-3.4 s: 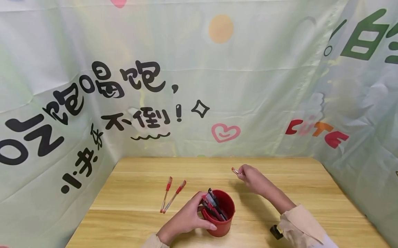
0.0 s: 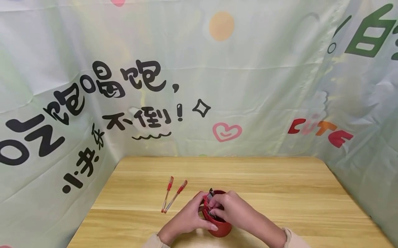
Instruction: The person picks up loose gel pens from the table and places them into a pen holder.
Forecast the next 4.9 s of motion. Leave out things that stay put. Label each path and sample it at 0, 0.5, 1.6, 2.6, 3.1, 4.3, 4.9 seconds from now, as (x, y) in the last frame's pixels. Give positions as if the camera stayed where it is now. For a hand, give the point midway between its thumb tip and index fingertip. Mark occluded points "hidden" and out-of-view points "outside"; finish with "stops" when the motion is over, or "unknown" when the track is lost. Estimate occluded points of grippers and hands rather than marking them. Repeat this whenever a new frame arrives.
red gel pen: (167, 194) (167, 194) (167, 194) (167, 194) (167, 194) (167, 194) (171, 184)
left hand: (220, 211) (220, 211) (220, 212) (221, 211) (206, 204) (171, 189) (171, 188)
right hand: (213, 213) (214, 211) (228, 208) (223, 211) stops

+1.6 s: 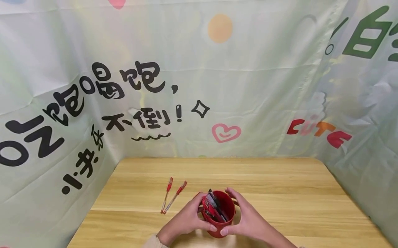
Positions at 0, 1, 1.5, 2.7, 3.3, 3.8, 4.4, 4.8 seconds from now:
red gel pen: (167, 195) (167, 195) (167, 195) (167, 195) (171, 184) (172, 181) (176, 177) (188, 174)
left hand: (219, 212) (220, 212) (206, 205) (171, 189) (170, 188) (174, 185) (185, 165) (195, 161)

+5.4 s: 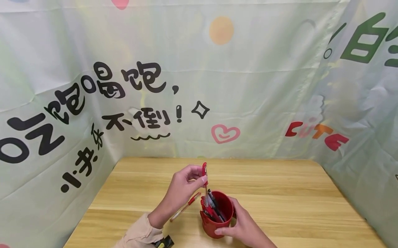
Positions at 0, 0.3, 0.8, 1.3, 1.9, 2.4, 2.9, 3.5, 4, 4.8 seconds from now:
red gel pen: (206, 185) (207, 195) (207, 209) (206, 207) hidden hidden hidden hidden hidden hidden
red gel pen: (178, 193) (178, 193) (178, 193) (178, 193) (178, 193) (178, 193) hidden hidden hidden (184, 175)
left hand: (210, 176) (212, 190) (208, 207) (206, 208) (201, 201) (190, 185) (188, 184) (183, 187) (182, 187) (185, 180)

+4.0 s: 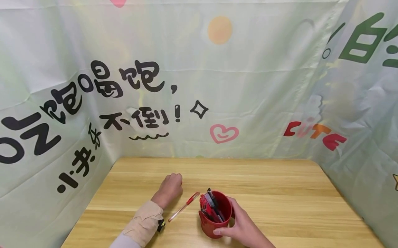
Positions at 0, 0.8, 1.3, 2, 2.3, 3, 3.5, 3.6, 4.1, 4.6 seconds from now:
red gel pen: hidden (183, 176) (188, 171) (197, 184) (202, 187) (204, 197) (208, 206) (209, 207) stops
left hand: (180, 187) (184, 180) (196, 171) (205, 168) (207, 171) (207, 186) (211, 198) (211, 199) (211, 203) (211, 203)

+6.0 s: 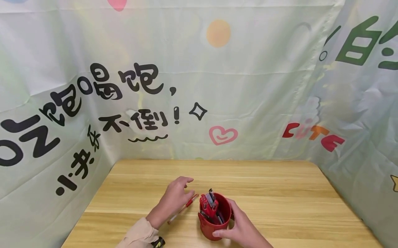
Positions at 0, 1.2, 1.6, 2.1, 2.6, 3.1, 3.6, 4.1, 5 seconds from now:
red gel pen: (184, 208) (194, 197) (194, 197) (190, 189) (189, 187) (195, 184) (201, 190) (204, 199) (207, 207)
left hand: (197, 186) (193, 202) (195, 202) (199, 187) (199, 174) (201, 172) (205, 180) (208, 192) (210, 202)

